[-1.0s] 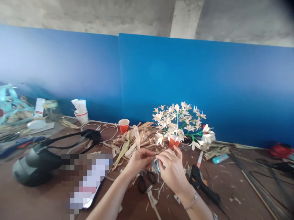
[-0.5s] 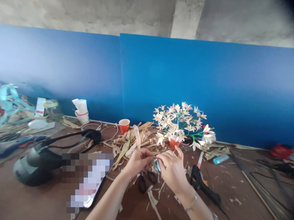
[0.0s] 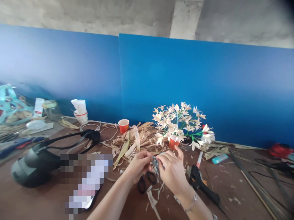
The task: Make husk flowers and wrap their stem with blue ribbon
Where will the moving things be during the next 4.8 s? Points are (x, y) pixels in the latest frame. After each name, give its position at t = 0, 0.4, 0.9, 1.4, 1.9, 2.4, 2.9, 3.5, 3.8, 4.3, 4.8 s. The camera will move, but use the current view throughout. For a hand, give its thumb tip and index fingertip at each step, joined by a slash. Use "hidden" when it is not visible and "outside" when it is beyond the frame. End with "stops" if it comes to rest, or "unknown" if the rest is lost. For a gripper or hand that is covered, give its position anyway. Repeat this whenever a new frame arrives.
light blue ribbon: (155, 165) (155, 162) (155, 162) (157, 160) (155, 165) (158, 159) (156, 166) (156, 170) (157, 163) (158, 162) (156, 165)
right hand: (160, 159)/(156, 160) (159, 159)/(156, 160) (160, 159)/(156, 160) (156, 164)/(154, 165) (160, 159)/(156, 162) (156, 164)/(154, 167) (160, 159)/(156, 160) (157, 163)/(157, 163) (160, 160)/(158, 164) (161, 158)/(159, 162) (159, 161)/(157, 163)

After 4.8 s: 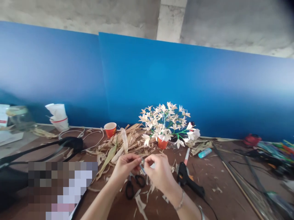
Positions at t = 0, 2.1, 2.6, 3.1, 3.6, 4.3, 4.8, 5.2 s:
light blue ribbon: (144, 167) (142, 165) (152, 161) (144, 172) (146, 169) (144, 170) (147, 166) (144, 173)
right hand: (147, 163)/(145, 166) (146, 163)/(145, 167) (144, 167)/(143, 175) (148, 161)/(146, 165) (145, 166)/(144, 172) (148, 159)/(147, 165) (144, 164)/(145, 170) (147, 162)/(144, 166)

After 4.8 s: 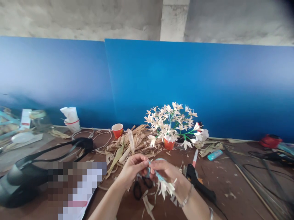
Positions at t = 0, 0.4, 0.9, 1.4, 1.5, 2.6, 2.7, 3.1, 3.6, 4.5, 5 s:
husk flower sprig with blue-wrapped stem: (165, 185) (163, 185) (160, 184) hidden hidden (156, 190) (156, 190) (156, 192) (156, 197) (162, 185) hidden
light blue ribbon: (153, 166) (151, 173) (152, 174) (151, 165) (152, 166) (152, 172) (151, 170) (152, 169) (156, 166) (151, 174) (151, 175)
small single husk flower: hidden hidden hidden hidden hidden hidden (159, 161) (162, 164) (159, 182) hidden hidden
left hand: (149, 161)/(147, 163) (150, 159)/(148, 163) (150, 162)/(147, 165) (150, 160)/(147, 162) (151, 160)/(148, 161) (146, 165)/(143, 167) (146, 165)/(143, 166) (147, 166)/(146, 168) (149, 169)/(148, 171) (152, 164)/(149, 167) (151, 161)/(149, 164)
right hand: (151, 165)/(152, 170) (154, 163)/(151, 166) (150, 169)/(149, 171) (155, 160)/(153, 164) (155, 161)/(152, 165) (151, 155)/(149, 156) (153, 158)/(152, 159) (162, 170)/(162, 174) (159, 180)/(160, 181) (157, 166)/(153, 168) (154, 165)/(152, 166)

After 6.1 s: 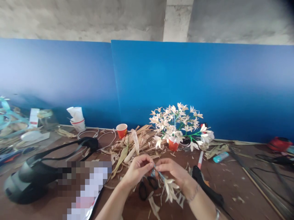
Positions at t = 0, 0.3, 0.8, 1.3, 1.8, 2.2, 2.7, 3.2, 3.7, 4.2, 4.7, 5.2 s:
light blue ribbon: (155, 172) (155, 172) (155, 170) (154, 175) (160, 174) (154, 173) (155, 172) (154, 169) (154, 171) (155, 170) (154, 168) (154, 163)
left hand: (155, 163)/(153, 166) (155, 160)/(152, 163) (153, 164)/(151, 165) (156, 161)/(153, 164) (154, 163)/(153, 165) (154, 162)/(151, 164) (154, 161)/(152, 160) (154, 163)/(152, 164) (153, 158)/(151, 160) (153, 162)/(150, 164) (153, 161)/(151, 160) (153, 160)/(151, 162)
right hand: (156, 168)/(156, 171) (159, 164)/(156, 165) (156, 170)/(157, 174) (157, 164)/(156, 167) (155, 168)/(155, 174) (155, 170)/(154, 169) (158, 160)/(155, 165) (155, 168)/(153, 173) (159, 162)/(156, 165) (156, 169)/(155, 173) (158, 161)/(157, 167) (159, 160)/(157, 165)

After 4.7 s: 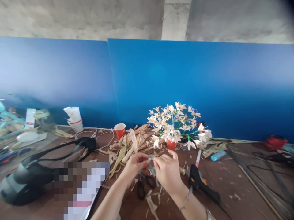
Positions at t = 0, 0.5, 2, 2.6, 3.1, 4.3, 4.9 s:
husk flower sprig with blue-wrapped stem: hidden hidden (167, 183) (163, 182) (160, 182) (164, 185) hidden
light blue ribbon: (152, 167) (152, 162) (153, 166) (153, 168) (157, 173) (154, 169) (151, 169)
right hand: (156, 160)/(155, 166) (157, 159)/(155, 164) (154, 165)/(153, 169) (157, 159)/(153, 160) (151, 165)/(149, 164) (153, 162)/(151, 166) (154, 162)/(152, 167)

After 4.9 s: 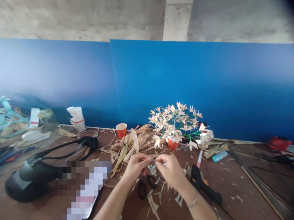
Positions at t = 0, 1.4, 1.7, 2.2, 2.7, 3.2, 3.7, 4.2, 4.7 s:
husk flower sprig with blue-wrapped stem: hidden (167, 186) (166, 186) (165, 185) (165, 186) (164, 186) (164, 181) (162, 179) (164, 183)
light blue ribbon: (153, 169) (155, 170) (155, 169) (154, 170) (163, 175) (154, 176) (154, 174) (154, 169) (155, 172)
right hand: (155, 162)/(154, 167) (154, 165)/(153, 165) (157, 160)/(154, 164) (153, 165)/(152, 166) (153, 165)/(151, 169) (153, 163)/(153, 166) (154, 168)/(154, 168) (155, 161)/(152, 165) (154, 167)/(149, 161)

